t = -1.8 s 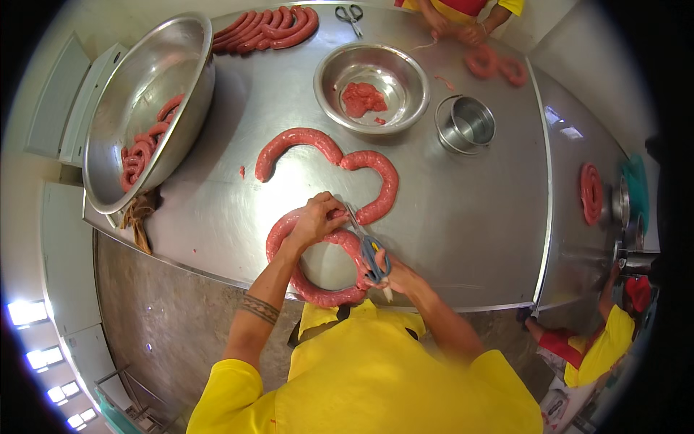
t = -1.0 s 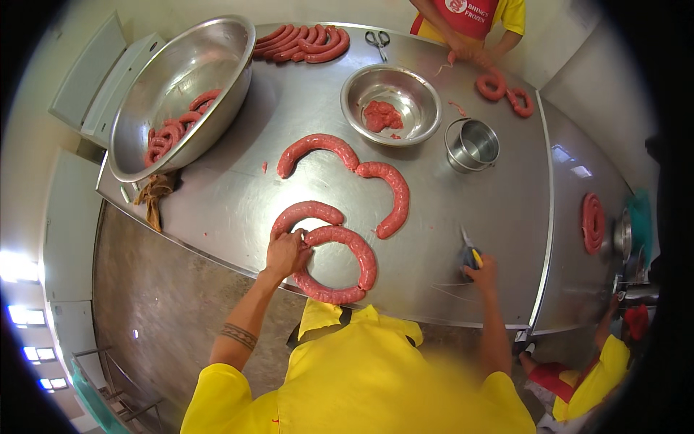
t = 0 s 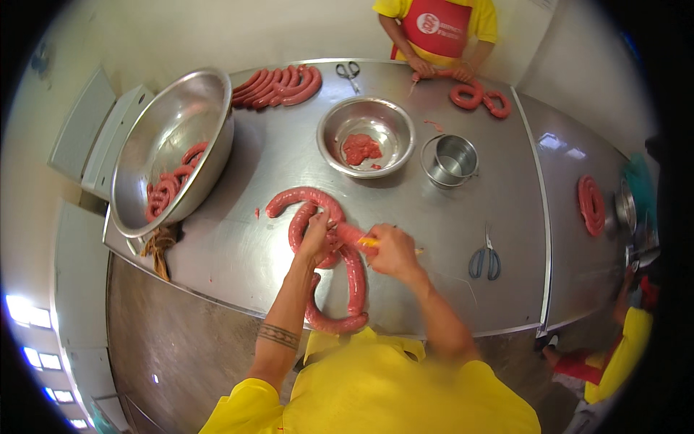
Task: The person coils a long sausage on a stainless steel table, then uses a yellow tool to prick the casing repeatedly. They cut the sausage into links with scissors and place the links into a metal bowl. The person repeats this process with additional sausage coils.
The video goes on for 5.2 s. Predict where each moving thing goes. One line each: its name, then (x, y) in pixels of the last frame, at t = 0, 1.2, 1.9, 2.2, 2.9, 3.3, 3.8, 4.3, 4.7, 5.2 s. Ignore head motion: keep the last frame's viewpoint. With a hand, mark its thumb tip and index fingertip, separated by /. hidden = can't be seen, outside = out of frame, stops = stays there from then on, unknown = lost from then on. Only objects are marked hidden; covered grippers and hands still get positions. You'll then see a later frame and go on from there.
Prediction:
yellow needle tool with twine: (382, 245) (512, 254) stops
bunch of sausage links: (334, 217) (229, 243) (154, 162) (184, 177) (198, 176) (182, 174) stops
single curved sausage: (325, 322) (325, 322) (325, 322) (325, 322) (325, 322) (325, 296) (361, 247) (373, 229) (387, 236) (391, 233)
left hand: (329, 207)/(323, 211) (248, 274)/(250, 225) (162, 172)/(160, 169) (199, 186)/(196, 196) (205, 173)/(196, 167) (181, 170)/(178, 166) (342, 272)/(338, 247) (375, 280)/(363, 257) (376, 281)/(377, 287) (371, 291)/(385, 303)
right hand: (368, 252)/(374, 240) (296, 205)/(257, 211) (176, 134)/(179, 133) (189, 172)/(194, 175) (226, 170)/(230, 164) (323, 306)/(338, 288) (377, 266)/(398, 253) (398, 270)/(393, 265) (400, 281)/(395, 281) (398, 291)/(392, 297)

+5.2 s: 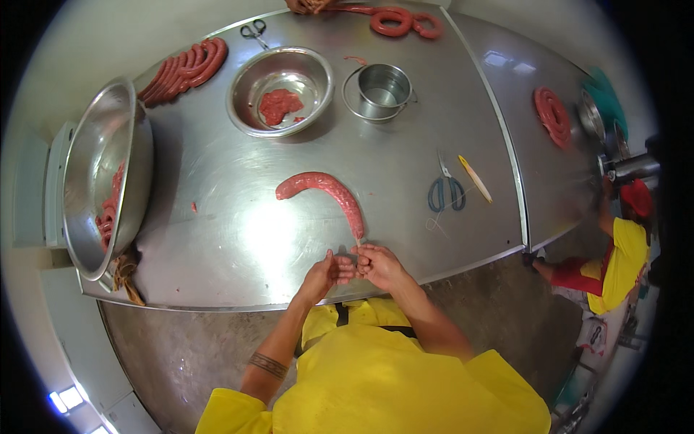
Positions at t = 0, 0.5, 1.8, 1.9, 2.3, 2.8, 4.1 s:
yellow needle tool with twine: (475, 178) (475, 178) (475, 178) (475, 178) (475, 178) (465, 177) (311, 134)
single curved sausage: (332, 187) (339, 179) (362, 159) (366, 172) (356, 215) (332, 266) (310, 207)
left hand: (331, 252)/(349, 261) (362, 203)/(369, 205) (330, 183)/(343, 193) (325, 184)/(340, 194) (311, 226)/(314, 228) (284, 287)/(282, 288) (306, 248)/(318, 256)
right hand: (358, 246)/(354, 254) (358, 242)/(362, 243) (347, 237)/(350, 241) (349, 236)/(353, 241) (392, 218)/(393, 215) (466, 184)/(469, 177) (301, 111)/(302, 117)

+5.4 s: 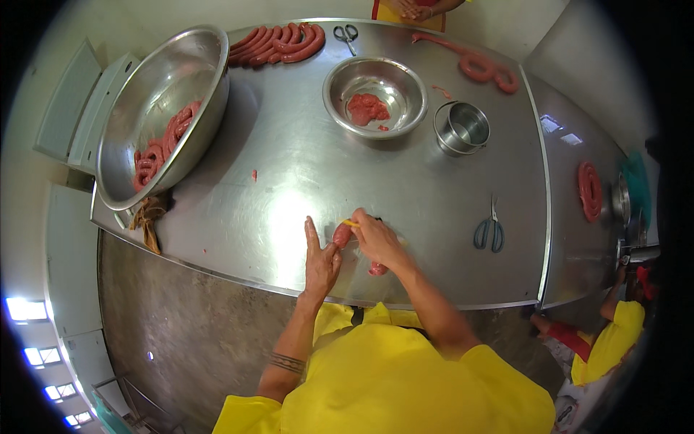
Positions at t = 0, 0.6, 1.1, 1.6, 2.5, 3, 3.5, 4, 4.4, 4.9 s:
yellow needle tool with twine: (363, 228) (426, 229) (303, 251) (457, 181) (378, 233) (476, 259) (501, 339) (483, 251) (500, 331) (488, 245)
single curved sausage: (347, 230) (362, 251) (359, 258) (357, 265) (391, 203) (444, 223) (463, 227) (471, 217) (470, 223) (471, 216)
left hand: (335, 249)/(335, 245) (324, 264)/(323, 265) (300, 259)/(302, 257) (326, 246)/(320, 255) (359, 247)/(358, 243) (421, 265)/(419, 270) (434, 266)/(436, 269) (441, 258)/(440, 263) stops
right hand: (350, 230)/(354, 222) (419, 219)/(415, 218) (302, 253)/(301, 247) (483, 156)/(471, 154) (364, 236)/(358, 228) (479, 247)/(465, 238) (496, 329)/(494, 324) (452, 256)/(451, 249) (495, 315)/(490, 317) (460, 257)/(458, 250)

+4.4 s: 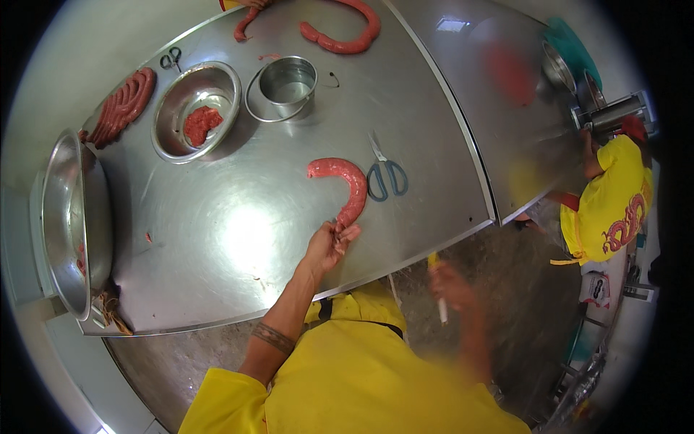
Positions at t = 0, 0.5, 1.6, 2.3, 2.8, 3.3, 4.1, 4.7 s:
yellow needle tool with twine: (438, 288) (341, 217) (426, 179) (409, 135) stops
single curved sausage: (354, 179) (344, 174) (293, 282) (225, 225) (149, 171) stops
brown cloth: (110, 307) (110, 307) (110, 307) (110, 307) (110, 307) (117, 294) (335, 204) (145, 293)
left hand: (343, 230)/(347, 234) (333, 234)/(336, 233) (250, 279)/(245, 263) (196, 205)/(203, 203) (119, 277)/(109, 281) (124, 304)/(118, 299) (364, 242)/(359, 214) (163, 288)/(153, 280)
right hand: (437, 262)/(433, 265) (340, 230)/(337, 221) (410, 164)/(414, 162) (334, 231)/(337, 227) (345, 230)/(348, 227) (343, 230)/(346, 226) (367, 203)/(358, 184) (403, 166)/(406, 148)

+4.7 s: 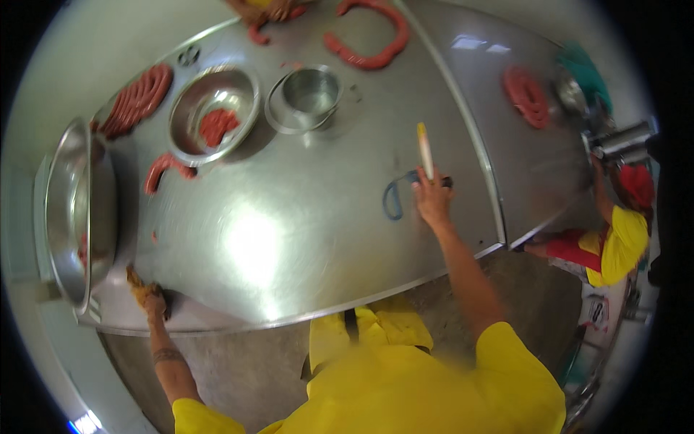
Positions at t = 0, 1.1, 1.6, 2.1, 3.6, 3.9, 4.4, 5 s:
blue-handled scissors: (399, 195) (385, 173) stops
long spiral sausage coil: (527, 97) (527, 97) (526, 96) (520, 103) (502, 170) (371, 220) (291, 248) (292, 240)
left hand: (163, 287)/(154, 278) (261, 106)/(256, 104) (462, 109)/(458, 104) (482, 120)/(475, 114) (471, 156)/(479, 158) (317, 217)/(339, 204) (295, 301)/(309, 274) (284, 276)/(272, 278)
right hand: (417, 186)/(421, 169) (494, 199)/(491, 200) (504, 87)/(518, 83) (497, 115)/(510, 97) (532, 169)/(518, 151) (404, 202)/(381, 178) (336, 220)/(321, 211) (281, 190)/(267, 182)

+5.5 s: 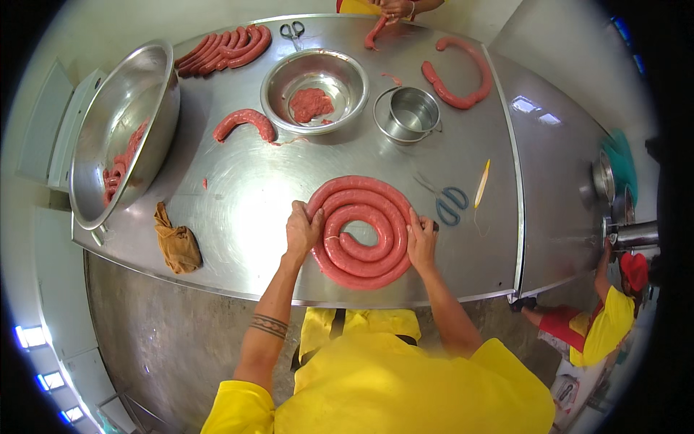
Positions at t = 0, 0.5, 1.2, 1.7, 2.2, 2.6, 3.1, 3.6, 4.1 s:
blue-handled scissors: (447, 202) (447, 202) (460, 192) (460, 199) stops
long spiral sausage coil: (360, 231) (365, 220) (369, 200) (367, 200) (370, 202) (368, 202) (370, 201) (367, 203) (369, 197)
left hand: (321, 212)/(306, 208) (309, 245)/(307, 237) (324, 267)/(320, 253) (325, 292)/(330, 292) (343, 235)/(358, 255) (326, 226)/(334, 249) (308, 249)/(319, 253) (307, 253)/(321, 263) (294, 227)/(303, 228)
right hand: (409, 229)/(411, 211) (361, 270)/(369, 235) (445, 189)/(457, 177) (332, 269)/(325, 274) (342, 273)/(338, 274) (324, 280)/(330, 284) (333, 265)/(327, 272) (316, 252)/(313, 264) (307, 241)/(309, 255)

